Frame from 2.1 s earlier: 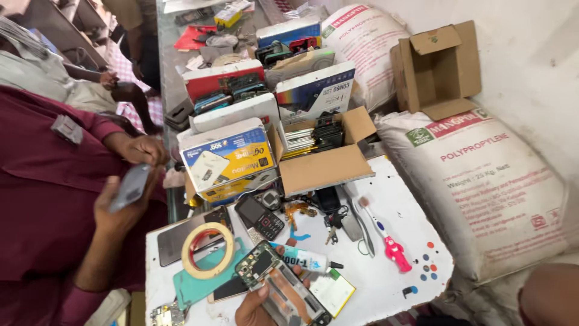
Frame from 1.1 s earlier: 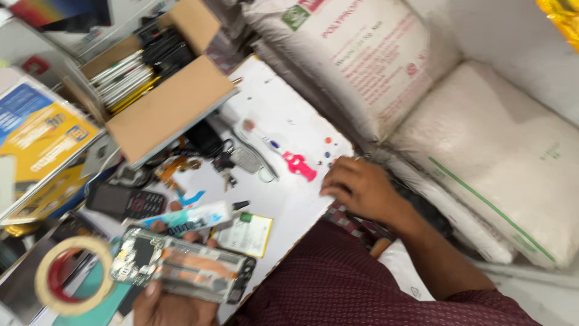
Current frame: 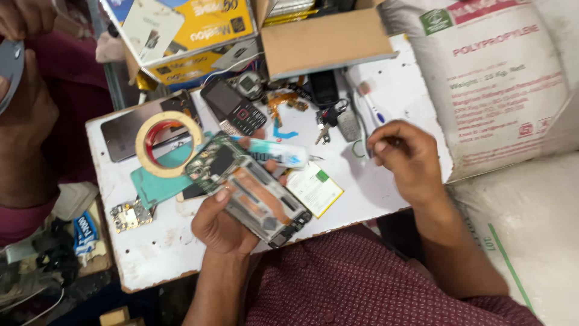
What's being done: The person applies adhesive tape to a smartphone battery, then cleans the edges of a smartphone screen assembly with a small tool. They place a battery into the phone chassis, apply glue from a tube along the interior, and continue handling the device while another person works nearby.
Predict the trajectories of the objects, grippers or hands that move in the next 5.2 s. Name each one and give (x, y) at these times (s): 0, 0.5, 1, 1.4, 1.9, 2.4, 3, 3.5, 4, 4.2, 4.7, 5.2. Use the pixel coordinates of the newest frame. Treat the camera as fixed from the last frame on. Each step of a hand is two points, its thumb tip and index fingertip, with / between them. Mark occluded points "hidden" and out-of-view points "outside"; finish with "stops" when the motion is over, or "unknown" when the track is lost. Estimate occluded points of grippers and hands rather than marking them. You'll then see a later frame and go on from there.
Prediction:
opened smartphone chassis: (249, 190) (278, 192) (270, 182) (265, 177) (264, 175) (261, 176) (251, 171) (247, 168) (252, 175) (255, 175) (243, 170) (237, 170)
white and blue T-7000 glue tube: (276, 153) (322, 168) (395, 141) (329, 190) (319, 187) (317, 190) (319, 197) (325, 203) (317, 197) (316, 185) (343, 199) (363, 172)
left hand: (227, 188)/(248, 137) (227, 163)/(290, 140) (204, 160)/(279, 135) (196, 169)/(275, 134) (197, 171)/(274, 136) (194, 168)/(274, 134) (179, 167)/(262, 129) (171, 166)/(252, 128) (188, 172)/(254, 129) (191, 173)/(256, 130) (174, 174)/(240, 125) (160, 177)/(226, 124)
right hand: (369, 143)/(363, 141) (332, 178)/(337, 168) (399, 145)/(367, 142) (324, 192)/(314, 199) (309, 188)/(306, 199) (309, 193)/(300, 201) (310, 200)/(305, 209) (314, 210)/(311, 215) (304, 204)/(314, 180) (300, 189)/(311, 169) (330, 199)/(330, 187) (359, 176)/(346, 166)

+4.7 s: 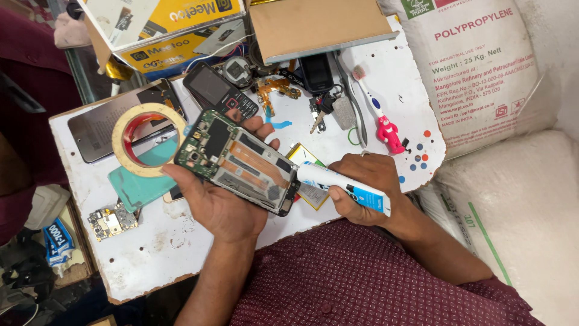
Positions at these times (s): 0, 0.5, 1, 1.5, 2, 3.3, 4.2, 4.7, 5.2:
opened smartphone chassis: (237, 163) (229, 163) (251, 171) (271, 187) (251, 180) (252, 186) (249, 186) (252, 187) (279, 189)
white and blue T-7000 glue tube: (343, 187) (361, 159) (363, 101) (304, 162) (265, 138) (262, 143) (258, 143) (265, 144) (303, 158)
small black glue cap: hidden hidden hidden hidden (343, 134) (332, 136) (331, 136) (326, 139) (353, 163)
left hand: (161, 171)/(230, 115) (145, 175)/(215, 114) (165, 162)/(241, 114) (220, 193)/(276, 145) (197, 174)/(238, 130) (198, 177)/(236, 133) (193, 180)/(232, 135) (214, 187)/(239, 138) (258, 190)/(279, 141)
right hand: (329, 188)/(328, 176) (359, 163)/(343, 153) (372, 117)/(344, 120) (317, 141)/(309, 156) (339, 142)/(337, 120) (332, 137)/(328, 133) (331, 138)/(327, 135) (324, 144)/(322, 137) (320, 161)/(313, 133)

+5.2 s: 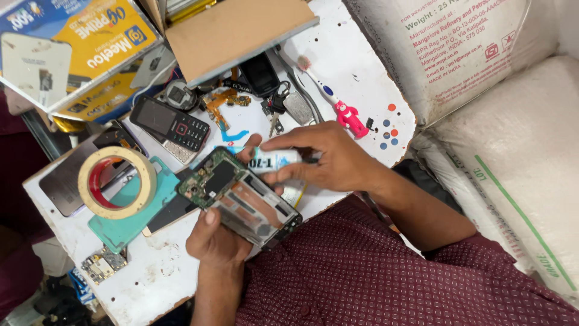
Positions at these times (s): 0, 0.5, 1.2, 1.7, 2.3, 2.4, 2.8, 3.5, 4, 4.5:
opened smartphone chassis: (240, 199) (167, 201) (176, 201) (167, 202) (214, 206) (215, 206) (193, 196) (199, 191) (211, 185) (211, 189)
white and blue T-7000 glue tube: (267, 160) (268, 125) stops
small black glue cap: (311, 159) hidden hidden hidden hidden hidden hidden (329, 144) stops
yellow-edged phone battery: (292, 191) (292, 191) (247, 185) (228, 158) (266, 164) (274, 151) (203, 222) (161, 249) (189, 259) (193, 251)
red plastic film: (258, 193) (258, 193) (266, 179) (245, 146) (244, 153) (223, 139) (204, 134) stops
left hand: (210, 208)/(237, 148) (109, 217)/(151, 161) (105, 217)/(162, 150) (110, 213)/(161, 150) (182, 191)/(221, 154) (183, 190)/(216, 154) (152, 188)/(187, 137) (183, 189)/(203, 134) (235, 183)/(214, 152) (208, 196)/(201, 155)
right hand: (282, 162)/(272, 133) (287, 157)/(302, 133) (306, 161)/(302, 146) (303, 128)/(303, 101) (322, 129)/(312, 102) (330, 125)/(321, 99) (282, 182)/(269, 153) (244, 209)/(230, 176) (242, 230)/(230, 196) (247, 210)/(242, 176)

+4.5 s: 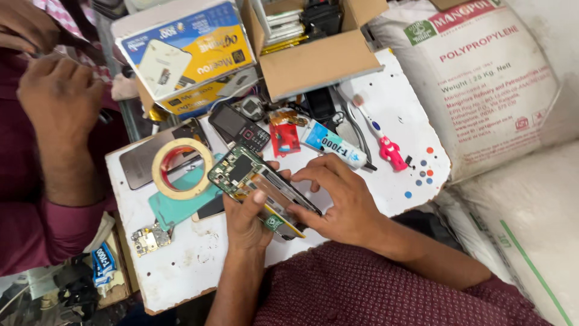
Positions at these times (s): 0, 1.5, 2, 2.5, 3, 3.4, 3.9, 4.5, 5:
yellow-edged phone battery: (276, 213) (279, 203) (288, 204) (293, 209) (289, 203) (284, 197) (272, 195) stops
left hand: (262, 191)/(256, 159) (285, 182)/(273, 161) (287, 181)/(277, 151) (290, 181)/(281, 155) (287, 184)/(259, 144) (281, 176)/(268, 146) (237, 174)/(254, 144) (213, 180)/(241, 141) (204, 182)/(246, 147)
right hand: (292, 210)/(296, 178) (303, 190)/(297, 176) (301, 183)/(278, 167) (294, 189)/(280, 167) (302, 180)/(283, 164) (299, 184)/(287, 160) (276, 230)/(266, 174) (268, 226)/(250, 183) (275, 222)/(268, 163)

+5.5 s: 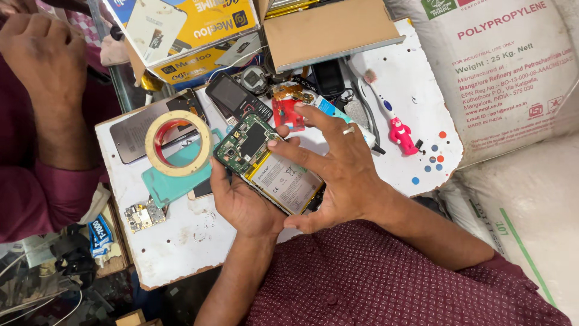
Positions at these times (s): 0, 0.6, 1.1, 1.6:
opened smartphone chassis: (270, 167) (258, 161) (258, 161) (259, 167)
yellow-edged phone battery: (285, 181) (274, 171) (271, 171) (273, 175)
left hand: (210, 161)/(257, 125) (196, 156)/(240, 117) (194, 156)/(236, 118) (223, 163)/(250, 129)
right hand: (285, 224)/(276, 144) (298, 192)/(296, 119) (286, 198)/(285, 135) (278, 197)/(279, 137)

